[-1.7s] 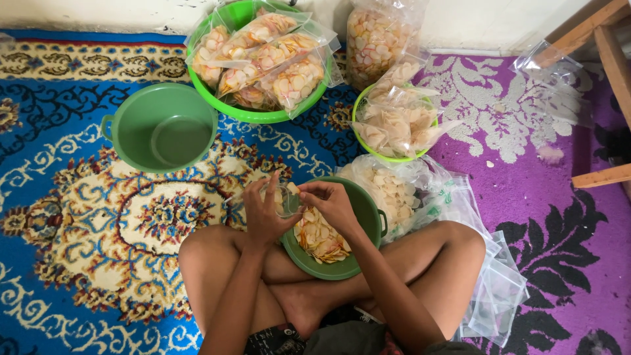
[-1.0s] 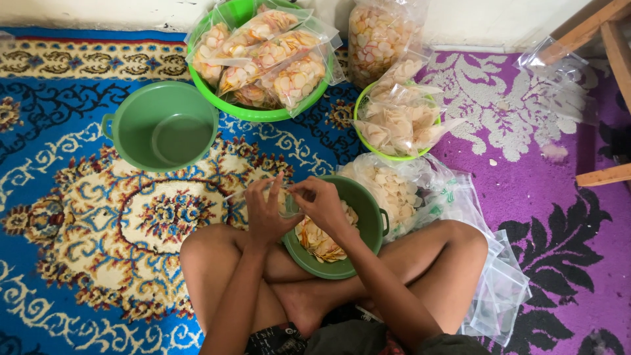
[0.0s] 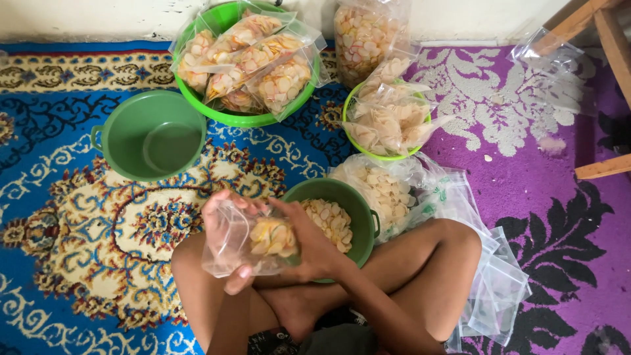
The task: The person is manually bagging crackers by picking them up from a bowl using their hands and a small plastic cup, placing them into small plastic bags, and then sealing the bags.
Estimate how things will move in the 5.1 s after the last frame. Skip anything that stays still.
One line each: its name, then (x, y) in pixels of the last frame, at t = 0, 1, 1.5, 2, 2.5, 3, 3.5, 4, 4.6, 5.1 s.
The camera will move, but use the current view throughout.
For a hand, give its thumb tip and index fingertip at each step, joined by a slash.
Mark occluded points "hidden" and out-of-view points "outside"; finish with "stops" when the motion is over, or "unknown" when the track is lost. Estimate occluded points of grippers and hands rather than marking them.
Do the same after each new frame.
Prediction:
small clear zip bag of crackers: (251, 239) (307, 215) (278, 203) (251, 198) (258, 197) stops
left hand: (251, 270)/(222, 186) (338, 263)/(309, 202) (306, 221)/(288, 192) (268, 194)/(245, 171) (271, 197)/(251, 173) (272, 197)/(250, 172) (274, 199)/(250, 173) (274, 199)/(250, 173) (279, 204)/(248, 172) (281, 205)/(252, 172)
right hand: (271, 280)/(270, 194) (308, 237)/(311, 196) (294, 227)/(289, 208) (327, 194)/(322, 190) (313, 236)/(315, 210) (317, 231)/(318, 218) (315, 233)/(314, 225) (309, 244)/(311, 231) (310, 245)/(309, 232) (310, 245)/(310, 238)

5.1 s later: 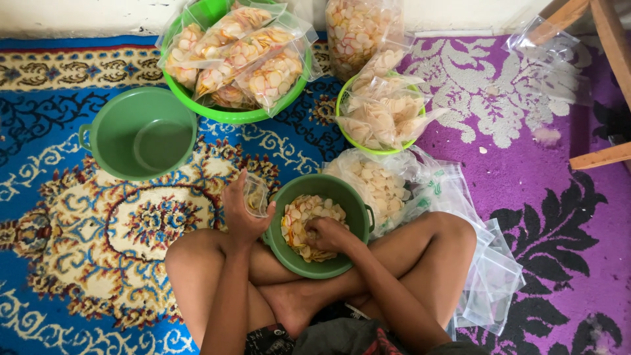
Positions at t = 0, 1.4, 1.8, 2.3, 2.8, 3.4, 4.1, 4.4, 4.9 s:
small clear zip bag of crackers: (254, 194) (254, 193) (255, 193) (254, 192) (255, 191) (255, 191) (256, 193) (271, 200) (275, 199)
handful of crackers: hidden (316, 207) (319, 207) (319, 205) (319, 205) (317, 206) (319, 203) (316, 200) (285, 200)
left hand: (277, 201)/(245, 169) (276, 198)/(246, 168) (276, 198)/(246, 167) (275, 197)/(245, 167) (275, 198)/(245, 167) (274, 198)/(246, 168) (285, 203)/(247, 168) (297, 212)/(265, 171) (297, 206)/(268, 170)
right hand: (308, 240)/(307, 232) (323, 197)/(312, 200) (317, 205)/(313, 199) (315, 213)/(313, 198) (316, 208)/(312, 196) (322, 209)/(313, 194) (332, 209)/(315, 186) (326, 211)/(308, 185) (288, 208)/(272, 183)

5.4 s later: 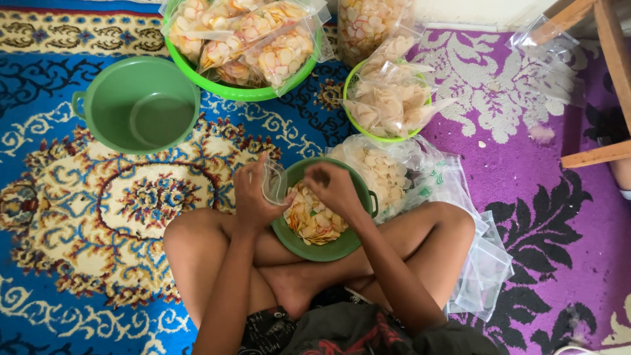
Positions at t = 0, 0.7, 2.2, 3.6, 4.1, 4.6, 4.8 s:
right hand: (303, 182)/(305, 175) (298, 219)/(298, 205) (293, 225)/(286, 212) (324, 186)/(311, 180) (319, 196)/(306, 182) stops

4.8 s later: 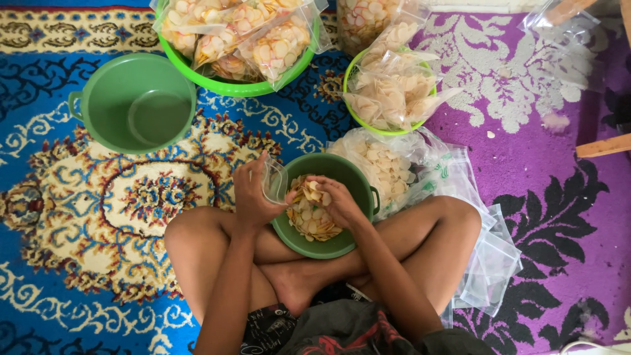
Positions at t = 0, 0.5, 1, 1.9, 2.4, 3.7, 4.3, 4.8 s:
handful of crackers: (315, 191) (314, 179) (301, 178) (295, 183) (294, 178) hidden hidden hidden
left hand: (299, 193)/(264, 151) (303, 192)/(272, 151) (301, 192)/(277, 157) (308, 198)/(287, 158) stops
right hand: (316, 187)/(308, 176) (316, 181)/(305, 164) (305, 180)/(298, 168) (291, 197)/(289, 173) (301, 184)/(292, 171) (326, 183)/(325, 169) (324, 203)/(321, 199) (327, 206)/(323, 206)

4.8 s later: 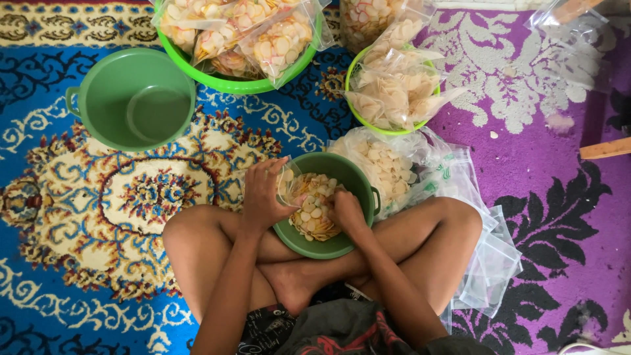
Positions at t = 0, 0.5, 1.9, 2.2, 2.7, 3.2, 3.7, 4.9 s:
small stack of crackers: hidden hidden hidden hidden hidden (316, 174) (314, 175) (300, 178)
right hand: (330, 206)/(326, 205) (332, 207)/(327, 205) (308, 196)/(305, 188) (304, 192)/(302, 192) (306, 190)/(307, 185) (318, 174)/(315, 172) (318, 176)/(316, 173) (296, 187)/(300, 172)

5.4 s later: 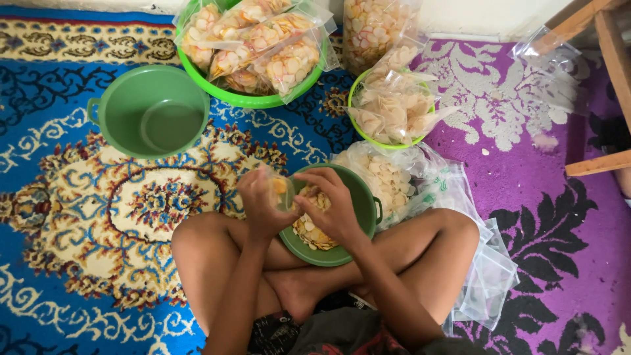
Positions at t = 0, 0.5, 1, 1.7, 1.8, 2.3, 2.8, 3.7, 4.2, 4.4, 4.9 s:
small clear zip bag of crackers: (278, 191) (319, 206) (337, 217) (319, 208) (311, 203) (284, 205) (270, 191) (284, 218) (278, 204) (283, 199) (288, 197)
small pinch of crackers: hidden hidden hidden hidden hidden hidden hidden hidden (329, 198) (332, 187) (306, 191)
left hand: (302, 197)/(263, 165) (303, 231)/(292, 190) (336, 255)/(321, 206) (326, 251)/(289, 199) (324, 240)/(282, 194) (313, 214)/(267, 170) (282, 192)/(262, 166) (301, 210)/(278, 196) (291, 198)/(268, 183) (305, 195)/(274, 174) (306, 192)/(280, 171)
right hand: (294, 200)/(295, 174) (357, 204)/(333, 181) (351, 221)/(344, 200) (346, 200)/(333, 199) (334, 199)/(325, 197) (335, 212)/(336, 197) (330, 234)/(326, 225) (327, 215)/(328, 210) (328, 201)/(329, 194) (332, 188)/(331, 179) (307, 195)/(305, 184)

